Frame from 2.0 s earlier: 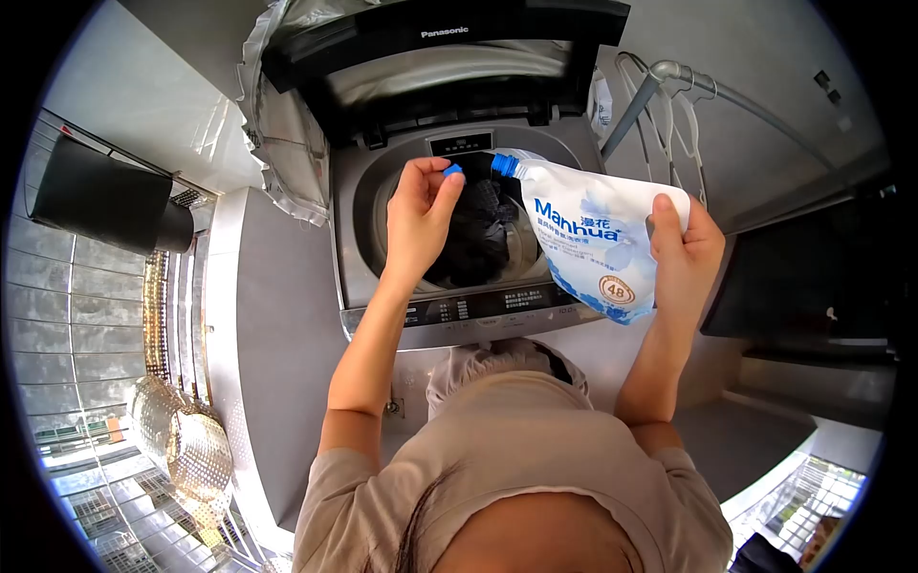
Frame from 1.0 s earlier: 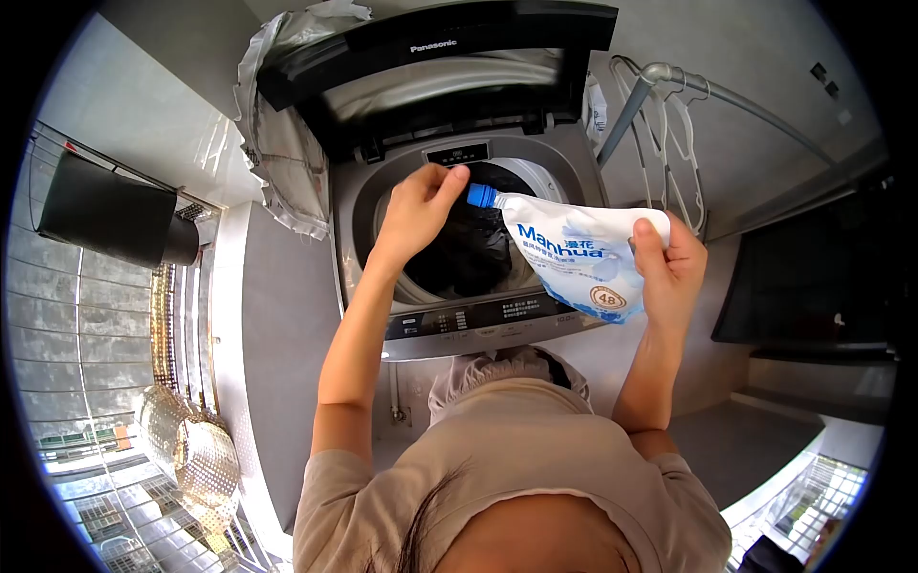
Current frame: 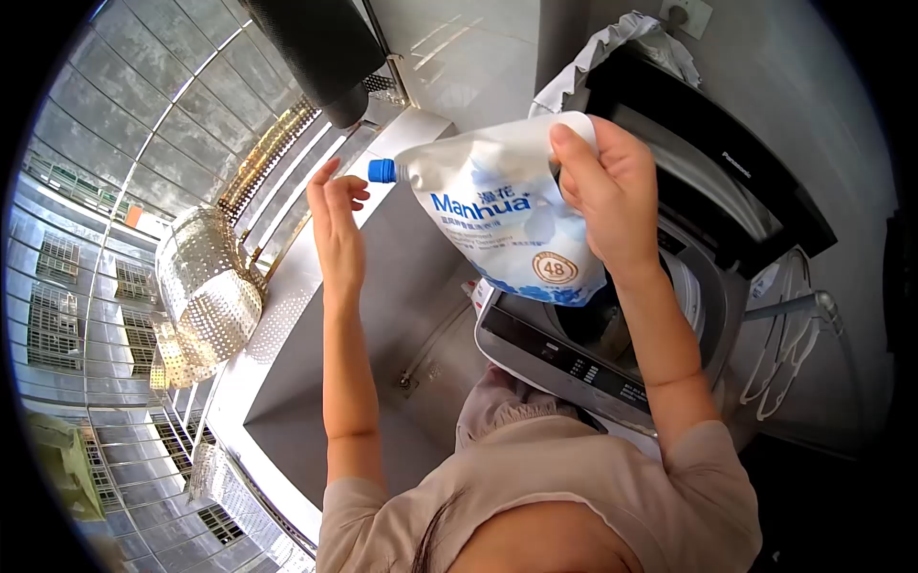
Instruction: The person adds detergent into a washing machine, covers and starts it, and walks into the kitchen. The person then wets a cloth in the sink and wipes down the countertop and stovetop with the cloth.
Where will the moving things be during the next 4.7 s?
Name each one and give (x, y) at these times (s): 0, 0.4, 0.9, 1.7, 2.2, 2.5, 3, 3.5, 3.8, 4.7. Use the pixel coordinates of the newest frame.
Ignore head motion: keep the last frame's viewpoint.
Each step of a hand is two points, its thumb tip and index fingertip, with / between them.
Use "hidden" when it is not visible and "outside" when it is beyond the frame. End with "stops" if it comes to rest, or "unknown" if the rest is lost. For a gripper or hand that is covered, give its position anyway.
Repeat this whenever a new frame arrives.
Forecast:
white and blue detergent pouch: (505, 212) (368, 99) (387, 98) stops
small blue screw cap: (380, 170) (290, 75) (328, 75) stops
black washing machine lid: (703, 169) (703, 169) (703, 169) (671, 285) (691, 362) (691, 362) (691, 362) (691, 362) (691, 362) hidden
white patterned washing machine cover: (602, 54) (602, 54) (602, 54) (602, 54) (602, 54) (602, 54) (602, 54) (602, 54) (644, 292) (562, 236)
left hand: (337, 183)/(348, 166) (300, 206)/(300, 199) (361, 211)/(362, 206) (519, 270)/(520, 277) (536, 393)/(536, 381) (588, 425)/(600, 401) (591, 429)/(605, 398) (568, 387)/(562, 374) (509, 347)/(513, 348) (534, 423)/(531, 423)
right hand: (560, 129)/(552, 160) (366, 36)/(365, 52) (419, 88)/(419, 63) (692, 280)/(690, 307) (618, 365)/(617, 354) (624, 442)/(638, 421) (621, 442)/(640, 422) (687, 383)/(696, 369) (708, 353)/(702, 341) (641, 482)/(638, 480)

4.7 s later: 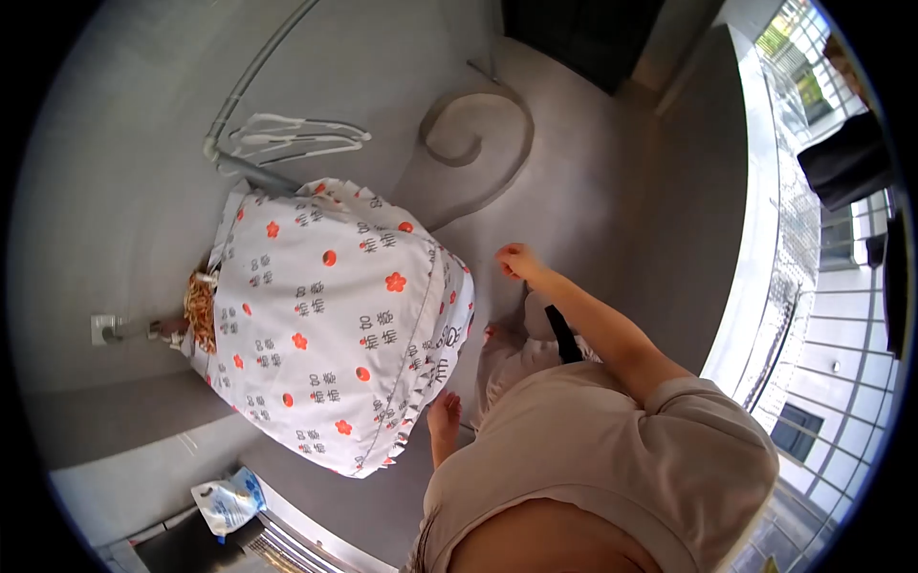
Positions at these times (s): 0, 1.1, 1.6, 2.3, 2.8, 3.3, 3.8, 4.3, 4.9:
dark glass door with decals: (581, 32) (581, 32) outside outside outside outside outside outside hidden
left hand: (441, 391)/(445, 391) (649, 22)/(651, 25) outside outside outside outside outside outside outside
right hand: (496, 255)/(497, 258) (710, 48)/(707, 48) (720, 9)/(717, 10) outside outside outside outside outside outside

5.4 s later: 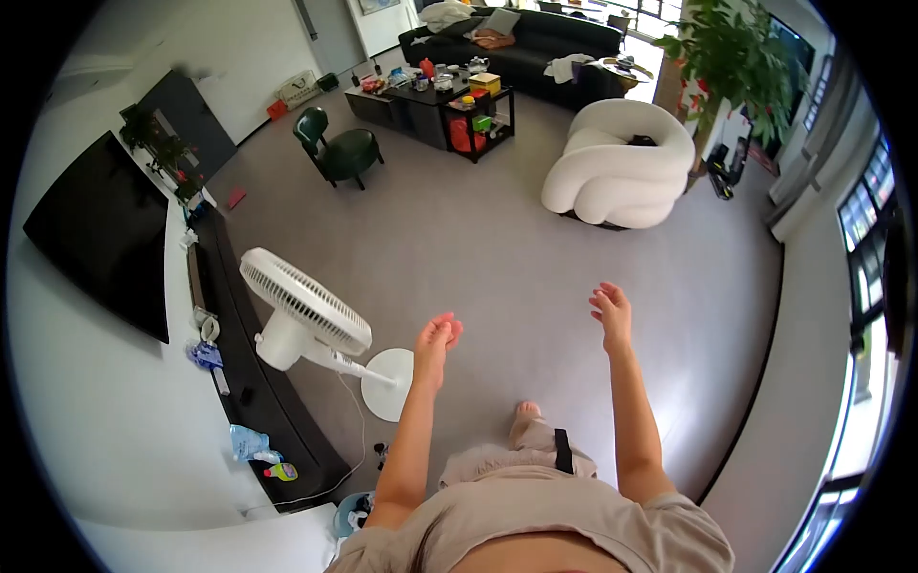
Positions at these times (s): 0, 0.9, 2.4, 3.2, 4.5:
left hand: (446, 322)/(453, 316) (339, 150)/(341, 150) (235, 130)/(236, 130) (248, 97)/(250, 96) (318, 42)/(319, 42)
right hand: (601, 292)/(600, 284) (423, 106)/(424, 107) (274, 100)/(274, 101) (277, 76)/(278, 76) (338, 35)/(340, 35)

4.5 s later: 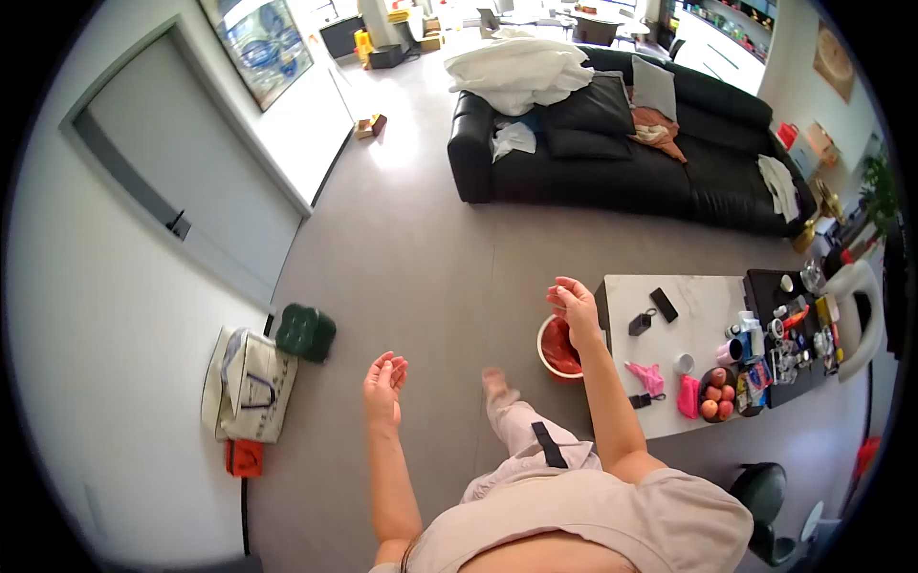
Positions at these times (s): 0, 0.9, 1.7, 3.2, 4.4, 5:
left hand: (386, 363)/(389, 354) (336, 113)/(339, 115) (356, 61)/(357, 58) (338, 37)/(337, 35) (284, 55)/(283, 53) (267, 63)/(267, 61)
right hand: (561, 289)/(557, 281) (408, 81)/(409, 82) (401, 39)/(401, 40) (366, 22)/(366, 23) (299, 44)/(299, 45) (284, 50)/(284, 51)

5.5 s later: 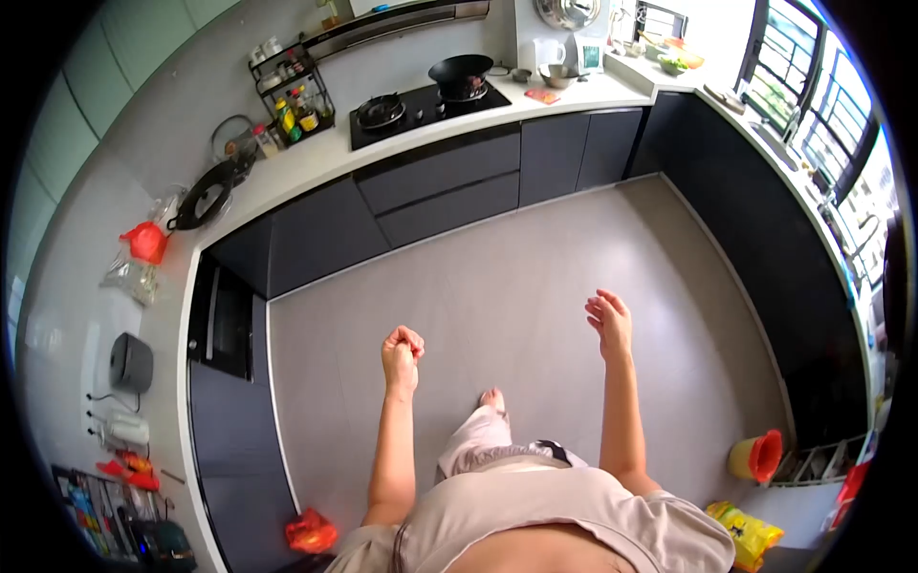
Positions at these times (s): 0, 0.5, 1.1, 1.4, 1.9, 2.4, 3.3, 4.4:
black wok with wooden handle: (460, 72) (460, 72) (460, 72) (460, 72) (460, 72) (460, 72) (464, 53) (464, 108)
left hand: (411, 345)/(410, 346) (451, 151)/(456, 149) (445, 104)/(439, 101) (444, 106)/(439, 98) (446, 110)/(435, 106) (445, 110)/(434, 107) (474, 72)/(473, 76) (409, 103)/(409, 110)
right hand: (601, 294)/(599, 286) (584, 158)/(583, 159) (534, 82)/(534, 84) (529, 78)/(529, 80) (518, 76)/(517, 78) (519, 77)/(517, 78) (517, 79)/(516, 80) (440, 61)/(436, 64)

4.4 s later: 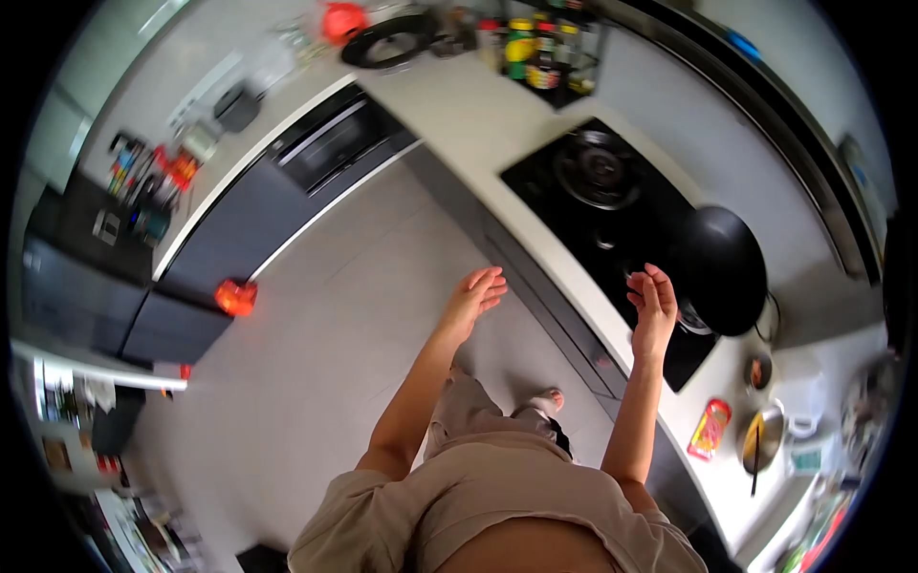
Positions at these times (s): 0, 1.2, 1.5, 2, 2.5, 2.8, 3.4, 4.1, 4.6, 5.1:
left hand: (490, 272)/(499, 271) (227, 190)/(234, 189) (221, 178)/(228, 178) (205, 153)/(210, 152) (207, 146)/(212, 145) (212, 144)/(218, 145) (259, 111)/(267, 113) (386, 193)/(395, 204) (505, 494)/(503, 499) outside
right hand: (651, 277)/(646, 266) (298, 121)/(298, 121) (280, 118)/(278, 119) (253, 109)/(252, 110) (252, 103)/(251, 105) (260, 102)/(260, 103) (310, 94)/(315, 93) (371, 341)/(385, 342) (398, 563)/(407, 564) outside

